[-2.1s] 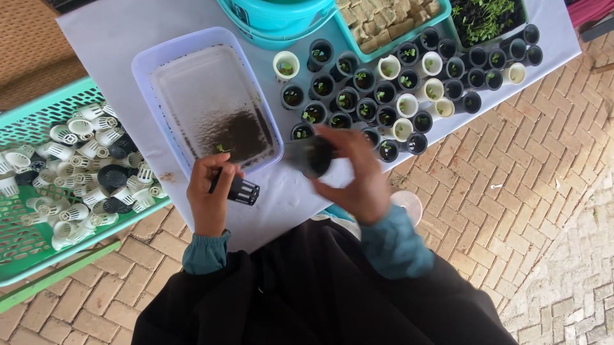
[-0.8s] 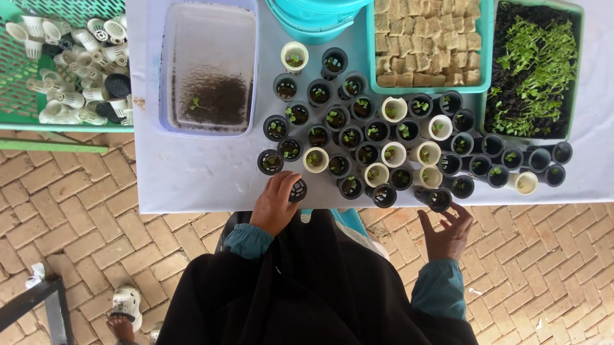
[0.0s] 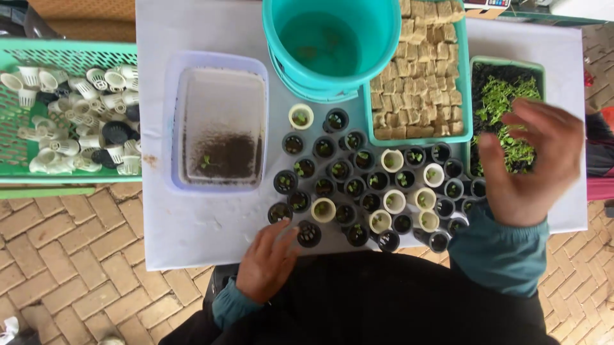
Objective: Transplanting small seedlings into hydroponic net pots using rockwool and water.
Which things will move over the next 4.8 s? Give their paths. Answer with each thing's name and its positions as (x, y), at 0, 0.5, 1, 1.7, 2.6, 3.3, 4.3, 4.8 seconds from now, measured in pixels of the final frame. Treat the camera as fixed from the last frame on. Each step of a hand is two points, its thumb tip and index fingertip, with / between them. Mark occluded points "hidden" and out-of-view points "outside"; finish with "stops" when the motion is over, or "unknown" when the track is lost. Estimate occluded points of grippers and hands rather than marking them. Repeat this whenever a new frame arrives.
wet rockwool cube: hidden hidden hidden hidden (327, 72) (333, 56) (311, 151) (294, 227)
left hand: (296, 250)/(295, 227) (207, 187)/(199, 173) (216, 194)/(211, 187) (219, 187)/(214, 181) (218, 178)/(214, 171) (219, 177)/(215, 170) (239, 214)/(231, 204) (292, 241)/(288, 223)
right hand: (490, 131)/(524, 111) (333, 48)/(333, 34) (339, 80)/(333, 62) (315, 117)/(310, 105) (322, 68)/(315, 72) (329, 70)/(327, 58) unknown

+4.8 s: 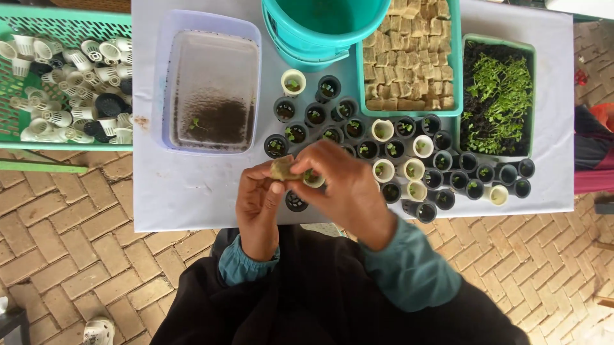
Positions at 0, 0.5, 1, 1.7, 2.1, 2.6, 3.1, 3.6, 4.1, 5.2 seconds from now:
wet rockwool cube: (282, 170) (277, 175) (245, 178) (208, 160) (208, 162) (183, 156) (182, 146) (193, 131) (200, 140) (312, 220)
small green seedling: (196, 124) (196, 124) (196, 124) (196, 124) (196, 124) (210, 134) (227, 123) (223, 118) (205, 122) (327, 225)
left hand: (280, 186)/(277, 169) (269, 185)/(269, 177) (238, 178)/(237, 176) (210, 168)/(206, 163) (199, 162)/(201, 162) (174, 160)/(172, 159) (173, 149)/(174, 149) (184, 134)/(184, 134) (192, 140)/(194, 139) (292, 233)/(288, 210)
right hand: (290, 179)/(301, 167) (281, 188)/(286, 182) (253, 181)/(254, 178) (215, 166)/(218, 161) (221, 162)/(225, 161) (212, 143)/(220, 131) (226, 126)/(234, 130) (227, 124)/(229, 126) (207, 130)/(215, 126) (317, 229)/(322, 220)

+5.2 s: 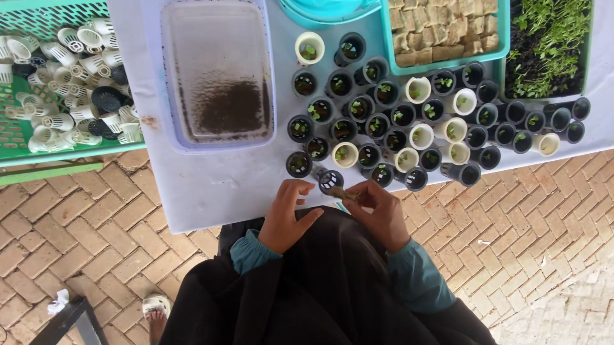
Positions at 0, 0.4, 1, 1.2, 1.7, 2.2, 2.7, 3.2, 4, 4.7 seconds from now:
black slotted net pot: (330, 181) (320, 175) (322, 171) (323, 171) (325, 149) stops
wet rockwool cube: (339, 194) (337, 180) (334, 171) (336, 171) (327, 150) stops
small green seedling: (356, 196) (350, 189) (340, 176) (336, 172) (327, 150) stops
left hand: (320, 211)/(311, 187) (329, 192)/(323, 163) (328, 188)/(327, 162) (324, 185)/(322, 159) (289, 145)/(285, 129) (260, 115)/(257, 102) (263, 117)/(261, 103) (260, 117)/(259, 105) (265, 95)/(263, 83) (262, 101)/(261, 89)
right hand: (344, 203)/(348, 192) (338, 180)/(338, 173) (339, 170)/(339, 170) (346, 170)/(346, 167) (452, 62)/(459, 36) outside outside outside outside outside

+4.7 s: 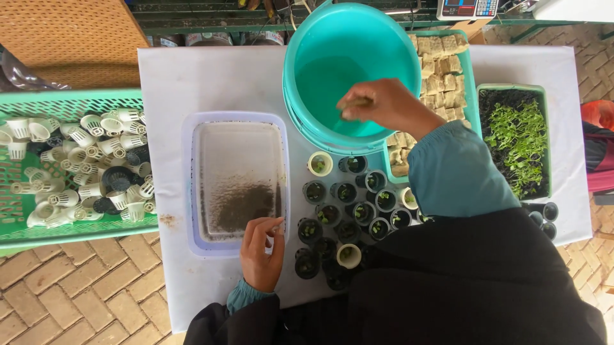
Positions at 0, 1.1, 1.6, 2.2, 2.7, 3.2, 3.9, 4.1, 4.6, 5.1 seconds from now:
wet rockwool cube: (355, 103) hidden hidden outside (494, 298) (420, 293) (375, 296) (387, 293) (399, 286) (377, 278)
left hand: (279, 228)/(279, 219) (334, 248)/(335, 238) (364, 283)/(372, 281) (376, 259)/(378, 257) (381, 270)/(386, 263) (413, 305)/(411, 294) (366, 293)/(360, 283) (378, 306)/(376, 282) (395, 290)/(391, 272) (374, 284)/(366, 268)

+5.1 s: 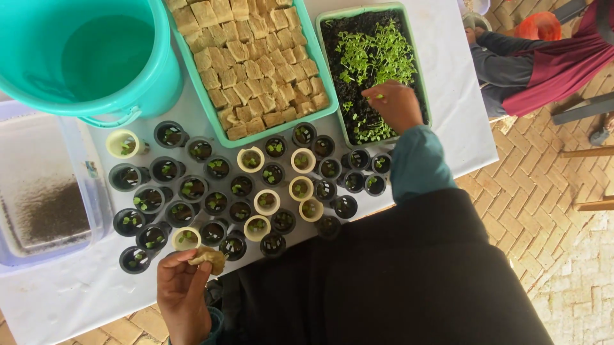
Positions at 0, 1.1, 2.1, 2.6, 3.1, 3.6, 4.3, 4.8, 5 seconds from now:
wet rockwool cube: (209, 260) (221, 235) (231, 228) (230, 229) (232, 228) (235, 225) (235, 225) (230, 238) (211, 252)
small green seedling: hidden hidden hidden hidden hidden hidden (377, 91) (397, 89) (388, 99)
left hand: (206, 266)/(192, 252) (218, 240)/(206, 227) (229, 234)/(218, 220) (227, 234)/(217, 221) (229, 232)/(219, 219) (231, 230)/(221, 217) (232, 231)/(222, 218) (225, 242)/(217, 229) (207, 256)/(201, 241)
right hand: (370, 100)/(364, 93) (349, 82)/(349, 79) (377, 105)/(376, 94) (372, 97)/(369, 87) (375, 97)/(376, 90) (373, 93)/(376, 93) (380, 89)/(385, 86) (396, 88)/(403, 84) (387, 94)/(395, 93)

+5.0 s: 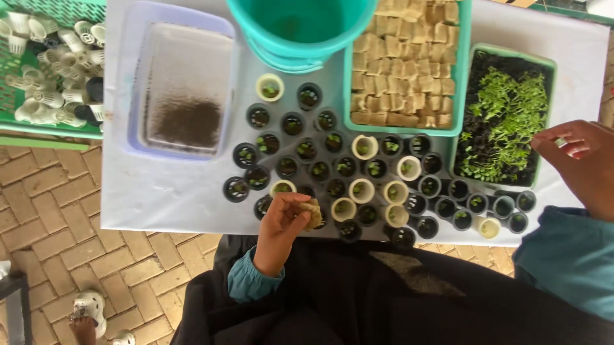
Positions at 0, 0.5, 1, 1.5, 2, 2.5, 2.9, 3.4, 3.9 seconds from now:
wet rockwool cube: (310, 213) (202, 183) (162, 162) (173, 144) (181, 141) (187, 143) (192, 147) (196, 151) (190, 150)
small green seedling: (532, 145) (253, 144) (236, 141) (231, 141) (225, 133) (203, 135) (192, 130) (191, 128) (200, 135)
left hand: (305, 214)/(306, 199) (198, 182)/(190, 172) (173, 166)/(156, 159) (171, 144)/(167, 144) (172, 140)/(177, 141) (176, 139)/(182, 141) (182, 143)/(187, 143) (189, 151)/(190, 146) (194, 156)/(181, 145)
right hand: (536, 140)/(542, 142) (250, 145)/(257, 143) (236, 132)/(242, 134) (233, 145)/(235, 143) (221, 138)/(226, 136) (197, 142)/(201, 140) (186, 137)/(189, 136) (186, 134)/(187, 133) (190, 157)/(203, 144)

